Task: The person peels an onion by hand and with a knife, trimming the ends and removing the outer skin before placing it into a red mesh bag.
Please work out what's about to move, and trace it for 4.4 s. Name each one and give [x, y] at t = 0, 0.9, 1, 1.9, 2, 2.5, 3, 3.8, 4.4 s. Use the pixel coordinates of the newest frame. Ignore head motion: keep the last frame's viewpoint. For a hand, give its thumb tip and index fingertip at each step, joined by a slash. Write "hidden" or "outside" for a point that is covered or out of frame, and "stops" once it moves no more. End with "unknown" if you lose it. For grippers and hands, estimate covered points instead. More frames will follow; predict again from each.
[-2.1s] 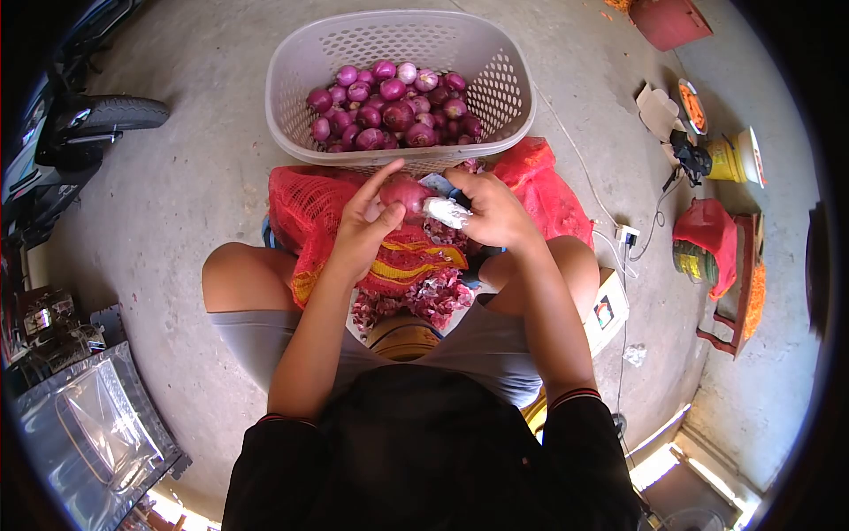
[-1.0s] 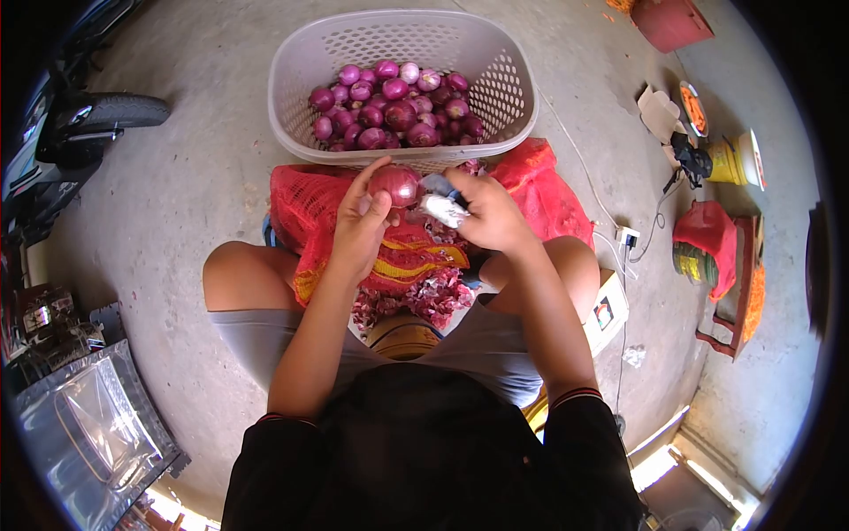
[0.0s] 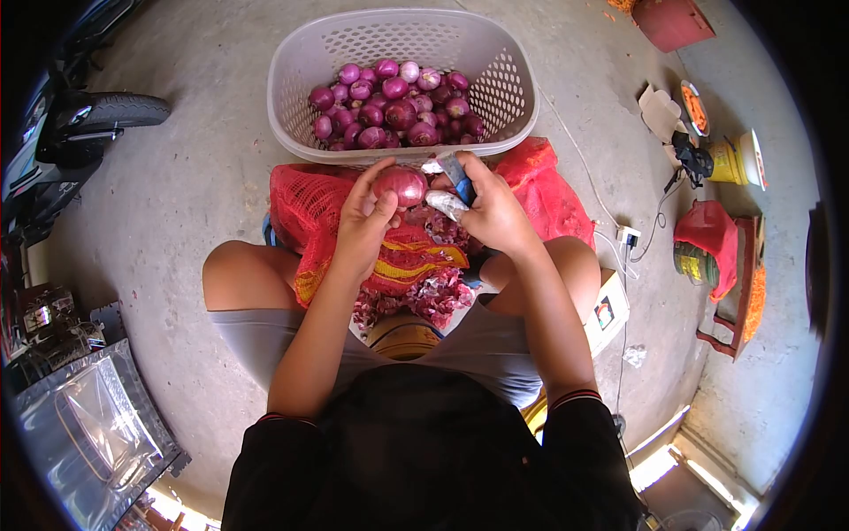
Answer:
red onion: [401, 187] [400, 189] [400, 189] [387, 182] [381, 176] [386, 178] [403, 194] stops
small knife with blue handle: [458, 177] [446, 190] [445, 188] [417, 191] [410, 197] [447, 178] [450, 190] [448, 209] [465, 189]
left hand: [393, 191]/[389, 160] [414, 214]/[395, 160] [418, 213]/[395, 158] [386, 184]/[377, 162] [367, 176]/[381, 167] [373, 179]/[380, 164] [414, 212]/[401, 161] [398, 207]/[393, 162] [410, 213]/[399, 159]
right hand: [433, 203]/[443, 169] [448, 208]/[446, 194] [452, 210]/[445, 189] [429, 221]/[431, 196] [417, 223]/[423, 205] [449, 201]/[446, 176] [444, 204]/[439, 188] [452, 228]/[446, 217] [449, 212]/[450, 193]

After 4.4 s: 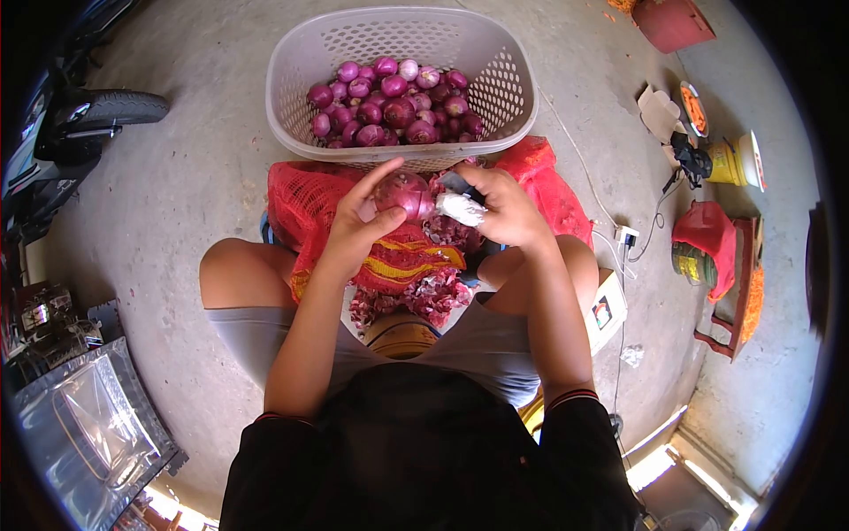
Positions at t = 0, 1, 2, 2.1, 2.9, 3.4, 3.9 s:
small knife with blue handle: [463, 187] [445, 206] [442, 202] [443, 202] [443, 211] [453, 193] [453, 194]
right hand: [447, 210]/[448, 190] [446, 224]/[447, 211] [431, 210]/[446, 166] [431, 210]/[446, 167] [429, 225]/[436, 185] [422, 209]/[448, 162] [430, 209]/[452, 163]

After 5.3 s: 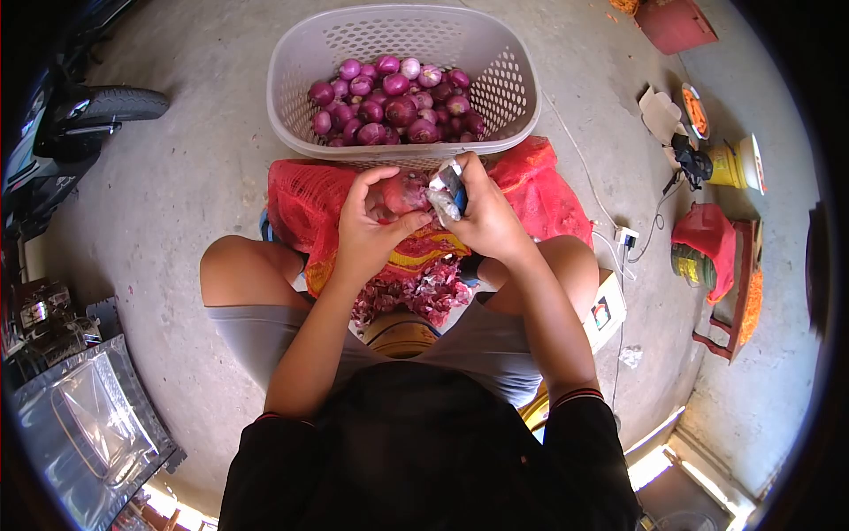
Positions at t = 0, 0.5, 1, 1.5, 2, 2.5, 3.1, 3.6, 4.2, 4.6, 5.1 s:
red onion: [402, 195] [418, 200] [417, 198] [397, 197] [401, 196] [388, 182] [390, 186] [382, 182] [390, 190] [393, 189] [382, 185]
small knife with blue handle: [455, 189] [466, 188] [477, 187] [475, 183] [454, 191] [431, 220] [450, 210] [466, 188] [470, 183] [457, 193] [461, 188]
left hand: [426, 217]/[400, 172] [391, 175]/[414, 173] [382, 180]/[406, 166] [389, 194]/[394, 158] [411, 206]/[406, 168] [370, 180]/[375, 161] [359, 179]/[379, 164] [358, 179]/[370, 158] [398, 210]/[383, 166] [395, 202]/[383, 162] [373, 189]/[378, 157]
right hand: [438, 209]/[449, 167] [433, 194]/[450, 166] [443, 194]/[456, 168] [431, 208]/[446, 179] [431, 211]/[443, 173] [424, 246]/[419, 206] [436, 238]/[434, 209] [448, 207]/[458, 180] [442, 206]/[459, 177] [421, 226]/[439, 197] [442, 207]/[457, 185]

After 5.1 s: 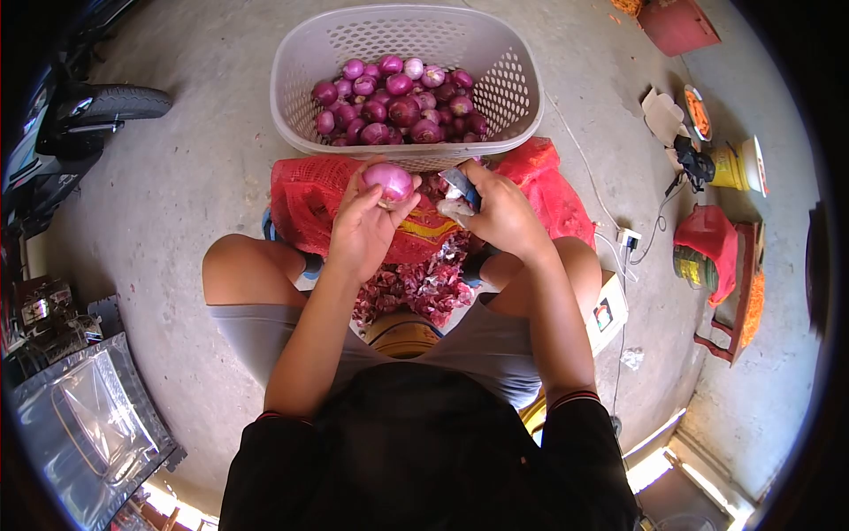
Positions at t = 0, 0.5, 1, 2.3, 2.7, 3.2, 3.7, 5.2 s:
red onion: [386, 185] [382, 186] [400, 185] [375, 176] [397, 189] [402, 192] [403, 192] [395, 189]
small knife with blue handle: [464, 189] [449, 197] [447, 196] [421, 204] [450, 194] [445, 200] [440, 208] [445, 198]
left hand: [376, 188]/[382, 157] [373, 180]/[382, 156] [408, 198]/[392, 155] [354, 181]/[370, 154] [386, 192]/[383, 154] [393, 200]/[393, 163] [396, 204]/[392, 164] [389, 197]/[382, 162]
right hand: [445, 207]/[460, 185] [436, 223]/[450, 195] [436, 217]/[456, 199] [419, 229]/[429, 203] [443, 219]/[448, 194] [443, 221]/[441, 201] [440, 226]/[432, 207] [438, 220]/[443, 194]

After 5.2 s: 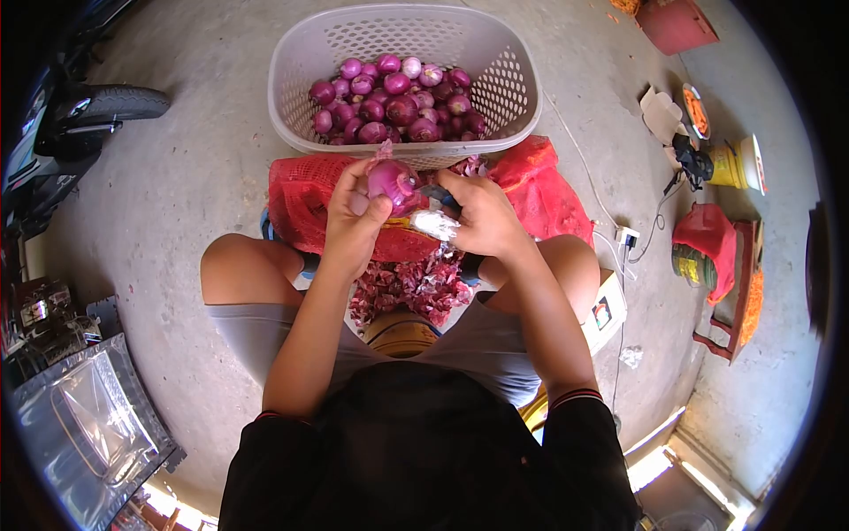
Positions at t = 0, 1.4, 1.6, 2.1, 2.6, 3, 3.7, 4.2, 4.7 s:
red onion: [393, 187] [391, 186] [392, 185] [383, 186] [393, 196] [393, 197] [381, 195] [388, 199] [374, 192]
small knife with blue handle: [443, 196] [435, 196] [432, 199] [437, 210] [437, 202] [433, 205] stops
left hand: [387, 196]/[380, 160] [397, 204]/[375, 160] [397, 204]/[376, 162] [373, 193]/[367, 158] [381, 197]/[386, 168] [391, 203]/[387, 170] [369, 202]/[369, 166] [376, 209]/[381, 169] [342, 188]/[363, 162]
right hand: [436, 219]/[441, 193] [420, 217]/[425, 200] [422, 220]/[422, 210] [429, 228]/[434, 205] [439, 223]/[437, 199] [436, 225]/[431, 206] [425, 231]/[424, 203] [429, 228]/[423, 216] [425, 227]/[424, 206]

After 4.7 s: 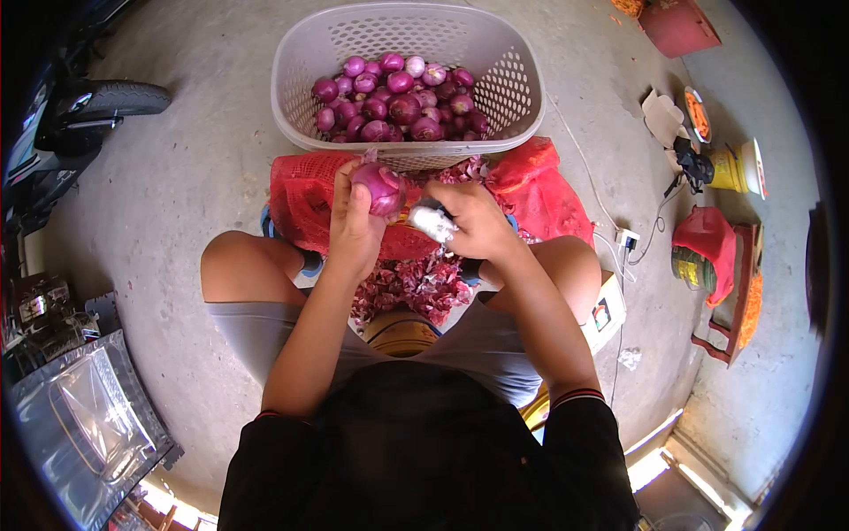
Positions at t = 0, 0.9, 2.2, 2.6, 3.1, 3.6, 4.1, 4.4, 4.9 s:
red onion: [378, 190] [387, 194] [382, 189] [380, 186] [396, 182] [388, 183] [381, 188] stops
small knife with blue handle: [432, 204] [428, 206] [423, 223] [443, 203] [448, 203] [459, 185] [442, 193] [427, 197] [411, 196]
left hand: [346, 185]/[367, 160] [382, 185]/[379, 175] [373, 174]/[371, 173] [368, 174]/[361, 172] [383, 179]/[378, 175] [372, 176]/[383, 169] [347, 171]/[397, 170] [354, 177]/[401, 169] [353, 186]/[392, 170]
right hand: [429, 226]/[428, 205] [422, 212]/[431, 184] [423, 237]/[415, 200] [408, 221]/[429, 183] [427, 213]/[440, 180] [423, 206]/[449, 163] [421, 219]/[434, 192] [408, 219]/[427, 192] [394, 210]/[406, 188]

